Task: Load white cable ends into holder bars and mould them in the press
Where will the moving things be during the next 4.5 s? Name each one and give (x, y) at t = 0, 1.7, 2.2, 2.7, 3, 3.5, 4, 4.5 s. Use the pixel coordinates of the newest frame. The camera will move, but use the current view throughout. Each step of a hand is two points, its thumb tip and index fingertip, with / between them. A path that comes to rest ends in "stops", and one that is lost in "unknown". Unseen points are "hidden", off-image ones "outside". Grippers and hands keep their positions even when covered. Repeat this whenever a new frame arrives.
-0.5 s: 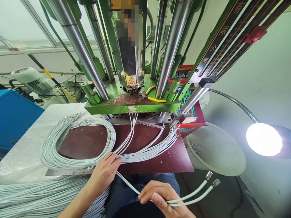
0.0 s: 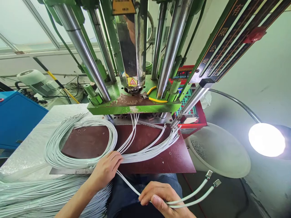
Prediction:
bunch of white cables with metal plugs: (182, 202) (148, 160) (155, 159) (167, 175) (172, 174) (173, 176) (170, 179) (167, 188)
left hand: (120, 161)/(123, 162) (140, 162)/(141, 162) (151, 170)/(145, 179) (173, 201)/(165, 201) (175, 174)/(175, 187) (174, 162)/(176, 173) (173, 165)/(171, 171) (173, 168)/(172, 177)
right hand: (152, 200)/(140, 207) (183, 143)/(169, 135) (187, 152)/(173, 150) (168, 158)/(157, 163) (177, 151)/(169, 138) (170, 149)/(165, 145) (167, 149)/(158, 148) (159, 167)/(150, 161)

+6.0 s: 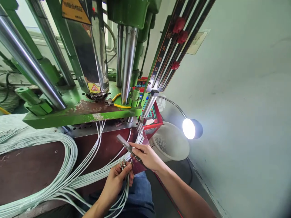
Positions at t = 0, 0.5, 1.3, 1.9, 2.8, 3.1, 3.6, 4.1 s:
bunch of white cables with metal plugs: (126, 188) (124, 193) (125, 196) (125, 196) (127, 193) (127, 193) (126, 193) (131, 187)
metal holder bar: (129, 148) (121, 153) (123, 155) (124, 155) (124, 156) (124, 156) (123, 157) (128, 154)
left hand: (134, 163)/(133, 174) (135, 166)/(132, 178) (134, 171)/(134, 174) (133, 169)/(131, 177) (130, 168)/(126, 173) (128, 165)/(125, 177) (129, 163)/(123, 175) (123, 161)/(123, 165)
right hand: (131, 149)/(126, 146) (126, 156)/(119, 152) (129, 158)/(122, 154) (129, 158)/(121, 152) (130, 158)/(123, 154) (130, 159)/(122, 153) (130, 160)/(122, 155) (133, 156)/(126, 151)

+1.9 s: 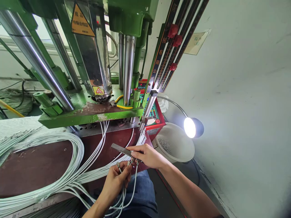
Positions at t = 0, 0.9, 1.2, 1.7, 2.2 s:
bunch of white cables with metal plugs: (127, 190) (129, 187) (129, 187) (128, 187) (132, 181)
left hand: (134, 165)/(132, 173) (131, 164)/(128, 169) (130, 161)/(127, 173) (130, 159)/(125, 171) (124, 157)/(125, 161)

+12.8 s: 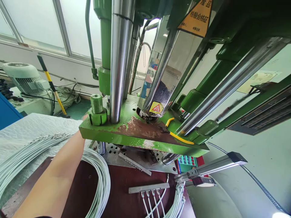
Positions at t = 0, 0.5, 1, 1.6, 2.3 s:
bunch of white cables with metal plugs: (154, 208) (154, 208) (154, 208) outside (153, 203)
metal holder bar: (149, 188) (149, 188) (149, 188) (143, 186) (146, 169)

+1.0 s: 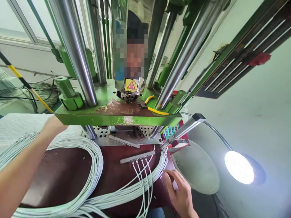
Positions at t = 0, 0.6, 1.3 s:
bunch of white cables with metal plugs: (144, 179) (142, 181) (142, 168)
metal holder bar: (137, 157) (133, 158) (134, 144)
left hand: (73, 111)/(68, 116) (142, 192)/(139, 191) (144, 173)/(143, 180)
right hand: (166, 177)/(161, 174) (140, 160)/(137, 158) (140, 147)/(138, 144)

